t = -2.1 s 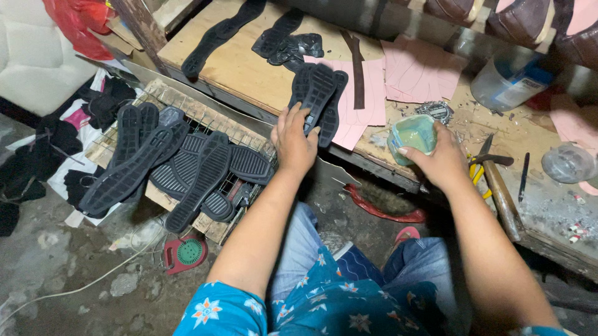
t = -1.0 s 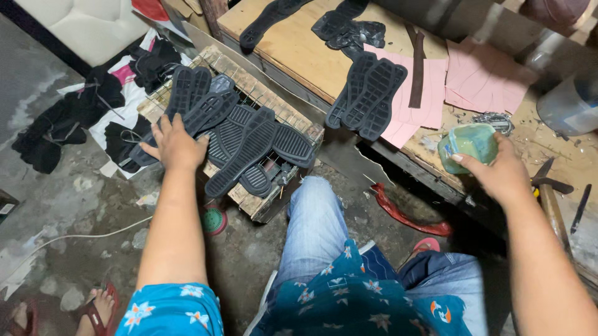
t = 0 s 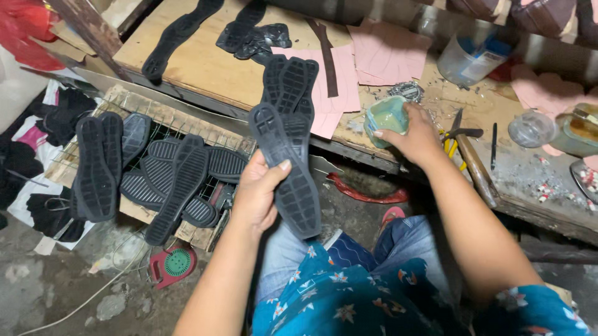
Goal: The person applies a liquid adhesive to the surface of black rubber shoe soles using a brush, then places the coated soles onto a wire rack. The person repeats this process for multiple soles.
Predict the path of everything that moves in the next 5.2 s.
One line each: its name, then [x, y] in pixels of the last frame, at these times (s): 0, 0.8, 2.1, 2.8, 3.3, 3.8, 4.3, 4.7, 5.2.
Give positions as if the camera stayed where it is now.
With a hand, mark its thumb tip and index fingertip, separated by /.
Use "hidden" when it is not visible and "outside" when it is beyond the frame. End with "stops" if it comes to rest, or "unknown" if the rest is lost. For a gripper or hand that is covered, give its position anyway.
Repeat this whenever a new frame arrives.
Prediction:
pair of black rubber soles: [286, 170] [341, 158] [322, 143] [321, 145] [327, 143] [340, 146] [354, 133] [358, 149] [383, 145]
bunch of black rubber soles: [103, 163] [103, 163] [91, 156] [97, 158] [66, 149] [88, 162] [93, 148] [177, 151] [337, 168]
left hand: [288, 166]/[287, 151] [330, 151]/[341, 141] [100, 170]/[55, 185] [100, 177]/[76, 177] [54, 154]/[53, 144] [92, 181]/[87, 188] [63, 138]/[71, 133] [196, 181]/[195, 143] [316, 183]/[332, 166]
right hand: [378, 135]/[407, 103] [387, 132]/[412, 105] [328, 134]/[328, 130] [328, 140]/[327, 135] [336, 142]/[337, 135] [345, 149]/[344, 141] [353, 138]/[353, 128] [363, 148]/[363, 137] [378, 165]/[386, 144]

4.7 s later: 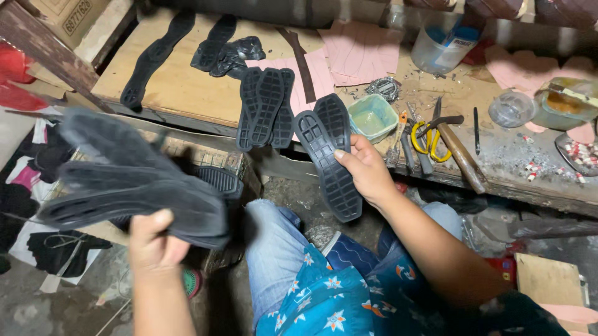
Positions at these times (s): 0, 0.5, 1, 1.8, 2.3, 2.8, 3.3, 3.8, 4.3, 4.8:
pair of black rubber soles: [330, 157] [348, 151] [344, 158] [306, 114] [315, 102] stops
bunch of black rubber soles: [140, 187] [309, 185] [304, 194] [225, 189] [251, 182] [279, 202] [306, 190] [378, 174] [328, 199] [368, 166]
black rubber sole: hidden [304, 234] [299, 238] [257, 238] [270, 231] [281, 242] [287, 213] [269, 189] [292, 203] [290, 178]
left hand: [169, 211]/[165, 173] [292, 196]/[307, 176] [267, 188]/[306, 172] [212, 189]/[263, 169] [250, 187]/[276, 171] [260, 199]/[299, 183] [299, 209]/[309, 186] [293, 215]/[306, 185] [277, 189]/[315, 186] [269, 171]/[303, 162]
right hand: [338, 153]/[337, 142] [352, 170]/[358, 147] [346, 175]/[350, 149] [304, 110]/[322, 80] [290, 161]/[292, 146] [351, 169]/[351, 156] [337, 202]/[338, 176] [391, 188]/[380, 159] [334, 204]/[333, 175] [368, 176]/[365, 152]

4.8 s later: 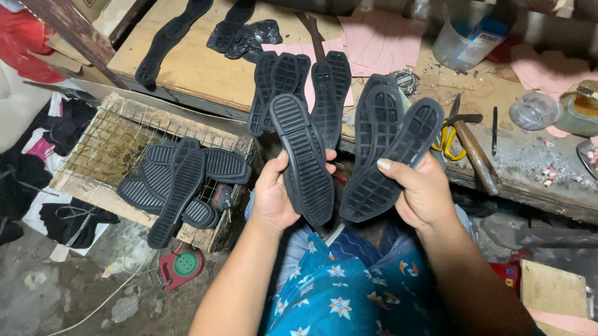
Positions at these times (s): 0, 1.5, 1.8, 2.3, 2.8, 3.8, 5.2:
orange-handled glue brush: [413, 130] [413, 130] [413, 130] [413, 130] [413, 130] [413, 130] [435, 94]
bunch of black rubber soles: [388, 149] [348, 174] [330, 184] [353, 186] [367, 177] [486, 119] hidden
black rubber sole: [303, 161] [279, 184] [303, 195] [209, 146] [201, 161] stops
left hand: [282, 153]/[316, 146] [280, 184]/[286, 171] [316, 198]/[313, 182] [203, 145]/[196, 136] [199, 170]/[176, 161] [322, 191]/[320, 180] [281, 187]/[321, 173]
right hand: [382, 165]/[380, 140] [355, 174]/[348, 157] [336, 184]/[347, 158] [347, 195]/[345, 170] [358, 178]/[352, 164] [468, 111]/[473, 104] [420, 99]/[430, 94]

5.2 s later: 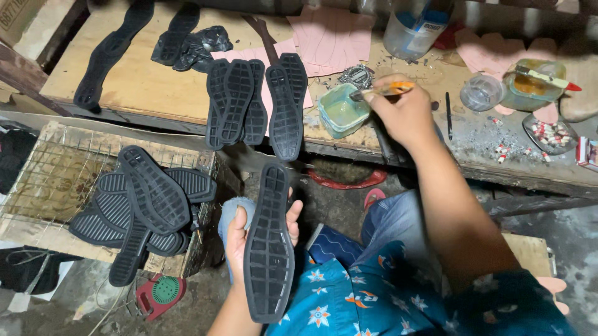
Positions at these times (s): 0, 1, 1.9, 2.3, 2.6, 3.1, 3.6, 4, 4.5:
orange-handled glue brush: [383, 91] [384, 103] [377, 188] [377, 159] [375, 157] [373, 154] [360, 89] [362, 85] [381, 150]
black rubber sole: [269, 243] [279, 220] [293, 225] [286, 229] [281, 234] [280, 238] [267, 228] [263, 227] [272, 218]
left hand: [237, 208]/[278, 187] [255, 210]/[289, 169] [274, 224]/[294, 167] [264, 226]/[292, 170] [258, 229]/[289, 173] [254, 229]/[292, 178] [240, 213]/[275, 168] [240, 216]/[271, 167] [245, 216]/[279, 158]
right hand: [370, 98]/[378, 91] [373, 112]/[375, 102] [360, 190]/[364, 176] [357, 168]/[360, 157] [356, 165]/[359, 154] [352, 161]/[354, 149] [347, 100]/[357, 89] [348, 100]/[355, 91] [366, 160]/[363, 147]

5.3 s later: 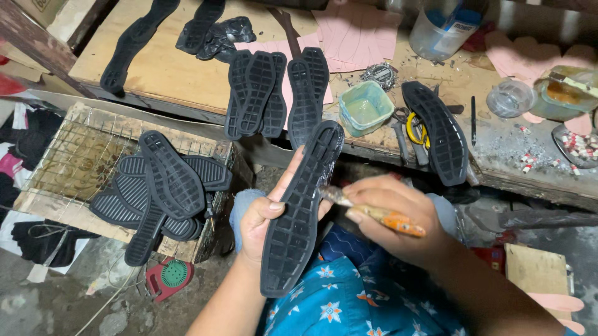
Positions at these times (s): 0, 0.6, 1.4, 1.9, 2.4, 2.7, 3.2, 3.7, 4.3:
orange-handled glue brush: [372, 211] [378, 195] [397, 156] [389, 159] [388, 177] [401, 112] [378, 90] [403, 129] [377, 166]
black rubber sole: [300, 209] [303, 228] [294, 230] [290, 226] [289, 221] [277, 208] [280, 186] [290, 187] [296, 185]
left hand: [275, 207]/[310, 148] [281, 213]/[319, 165] [274, 216]/[311, 168] [268, 211]/[303, 164] [266, 206]/[298, 161] [250, 183]/[287, 160] [246, 184]/[291, 153] [256, 193]/[304, 157] [265, 192]/[306, 154]
right hand: [360, 218]/[357, 199] [361, 198]/[365, 179] [375, 159]/[381, 149] [369, 161]/[374, 149] [369, 182]/[370, 166] [386, 117]/[386, 113] [361, 103]/[369, 97] [388, 136]/[382, 128] [357, 174]/[355, 161]

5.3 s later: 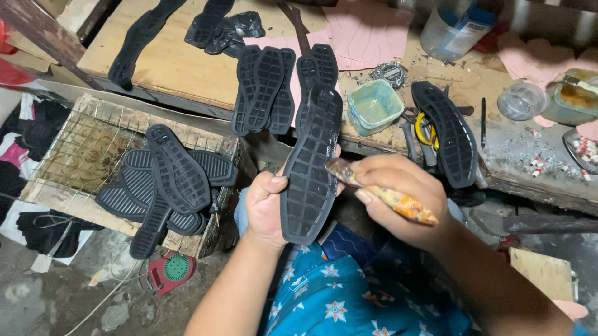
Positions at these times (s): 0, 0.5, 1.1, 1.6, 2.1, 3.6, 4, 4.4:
orange-handled glue brush: [383, 192] [375, 223] [409, 105] [392, 84] [418, 139] [369, 200] [369, 206] [378, 232]
black rubber sole: [311, 168] [305, 151] [296, 145] [292, 148] [301, 145] [321, 149] [323, 149] [314, 149]
left hand: [278, 177]/[326, 143] [271, 159]/[313, 123] [263, 142]/[302, 112] [251, 144]/[300, 109] [269, 143]/[309, 107] [289, 139]/[340, 119] [290, 139]/[343, 121] [281, 138]/[323, 111]
right hand: [367, 199]/[366, 182] [360, 229]/[359, 210] [401, 114]/[408, 101] [378, 97]/[388, 90] [402, 144]/[394, 135] [353, 212]/[351, 194] [352, 220]/[351, 202] [354, 239]/[356, 226]

